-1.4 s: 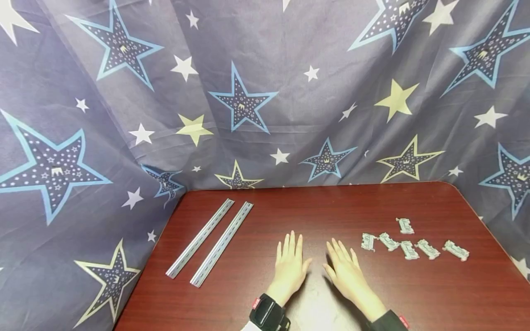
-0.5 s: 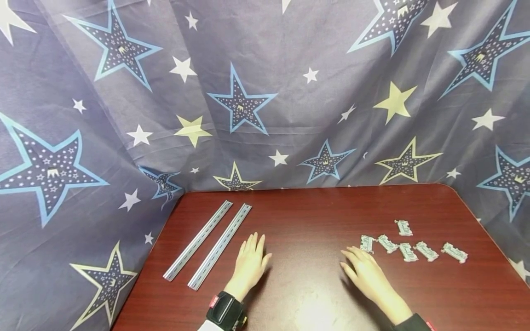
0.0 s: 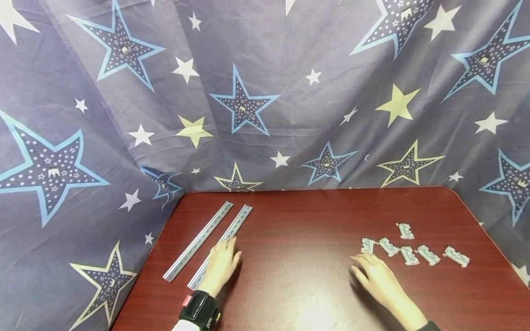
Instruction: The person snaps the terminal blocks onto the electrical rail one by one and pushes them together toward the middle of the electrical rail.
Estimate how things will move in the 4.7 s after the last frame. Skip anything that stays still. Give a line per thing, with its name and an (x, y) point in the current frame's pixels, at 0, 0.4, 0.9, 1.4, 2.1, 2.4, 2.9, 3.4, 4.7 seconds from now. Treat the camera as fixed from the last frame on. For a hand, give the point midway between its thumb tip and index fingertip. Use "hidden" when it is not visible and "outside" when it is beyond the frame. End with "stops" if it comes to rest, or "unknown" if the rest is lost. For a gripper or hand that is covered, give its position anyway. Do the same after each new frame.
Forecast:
slotted silver DIN rail: (221, 246) (221, 246) (220, 247) (220, 247) (227, 243) (236, 241) (256, 241) (276, 243) (301, 249)
left hand: (229, 243) (213, 245) (209, 252) (208, 255) (212, 254) (220, 251) (237, 248) (252, 249) (263, 251)
right hand: (341, 261) (345, 263) (350, 265) (350, 265) (352, 265) (353, 265) (354, 265) (355, 265) (326, 244)

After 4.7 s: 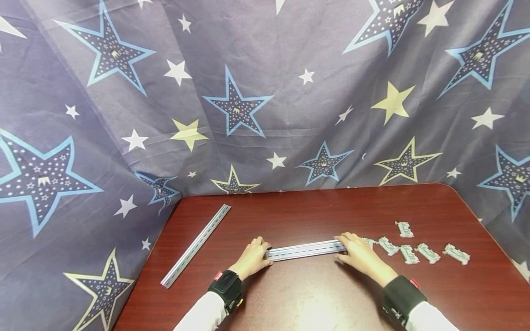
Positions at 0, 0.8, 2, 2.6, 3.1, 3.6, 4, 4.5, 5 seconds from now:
slotted silver DIN rail: (300, 251) (300, 250) (312, 249) stops
right hand: (324, 245) (321, 246) (332, 241) (351, 232) (354, 241) (352, 245) (351, 244) (352, 247) (354, 251)

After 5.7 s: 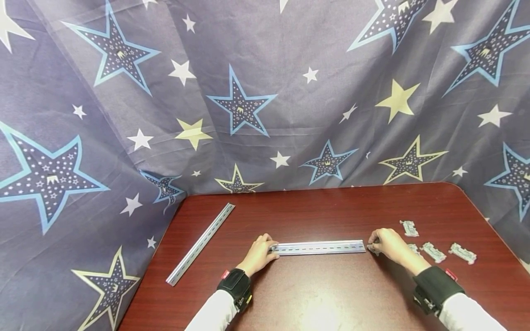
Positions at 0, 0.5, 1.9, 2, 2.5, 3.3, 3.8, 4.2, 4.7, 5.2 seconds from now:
gray terminal block: (374, 248) (376, 251) (371, 247) (366, 245) (341, 239) (312, 244) (301, 246) (296, 247) stops
right hand: (359, 245) (363, 248) (357, 243) (354, 241) (331, 235) (303, 240) (292, 242) (288, 242) stops

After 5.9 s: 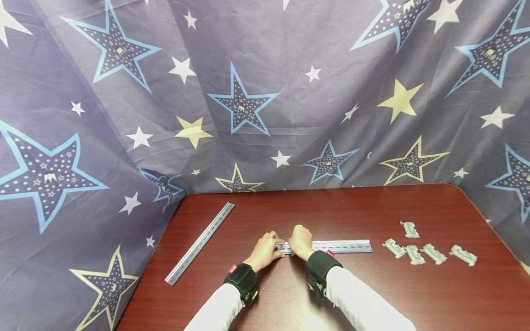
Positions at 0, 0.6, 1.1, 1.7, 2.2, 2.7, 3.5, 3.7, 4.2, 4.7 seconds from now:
right hand: (283, 238) (282, 236) (279, 239) (289, 238) (306, 235) (330, 232) (362, 236) (368, 238) (372, 242) (378, 245)

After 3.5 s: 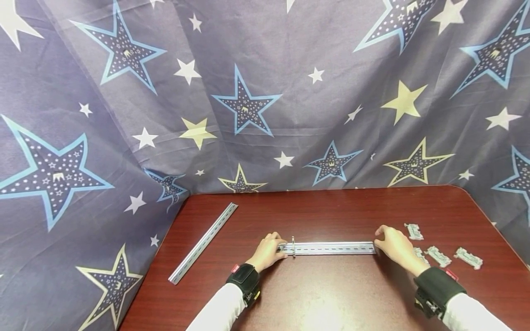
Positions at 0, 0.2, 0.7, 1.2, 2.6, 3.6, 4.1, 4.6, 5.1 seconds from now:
gray terminal block: (394, 247) (393, 247) (391, 245) (393, 246) (389, 247) (389, 251) (388, 251) (380, 248) (368, 241)
right hand: (365, 237) (371, 240) (376, 244) (381, 247) (379, 245) (376, 248) (378, 247) (368, 244) (358, 237)

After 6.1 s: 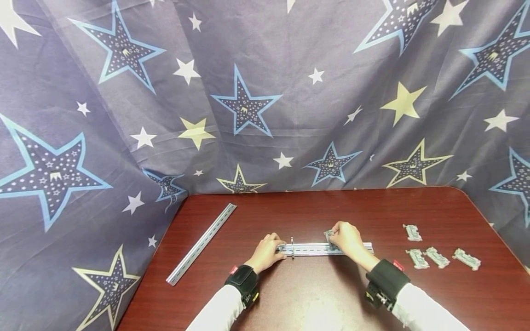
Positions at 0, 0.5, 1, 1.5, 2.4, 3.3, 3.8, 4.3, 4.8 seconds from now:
gray terminal block: (330, 239) (319, 244) (310, 248) (305, 249) (301, 248) stops
right hand: (322, 235) (310, 239) (301, 243) (296, 245) (294, 243) (290, 239) stops

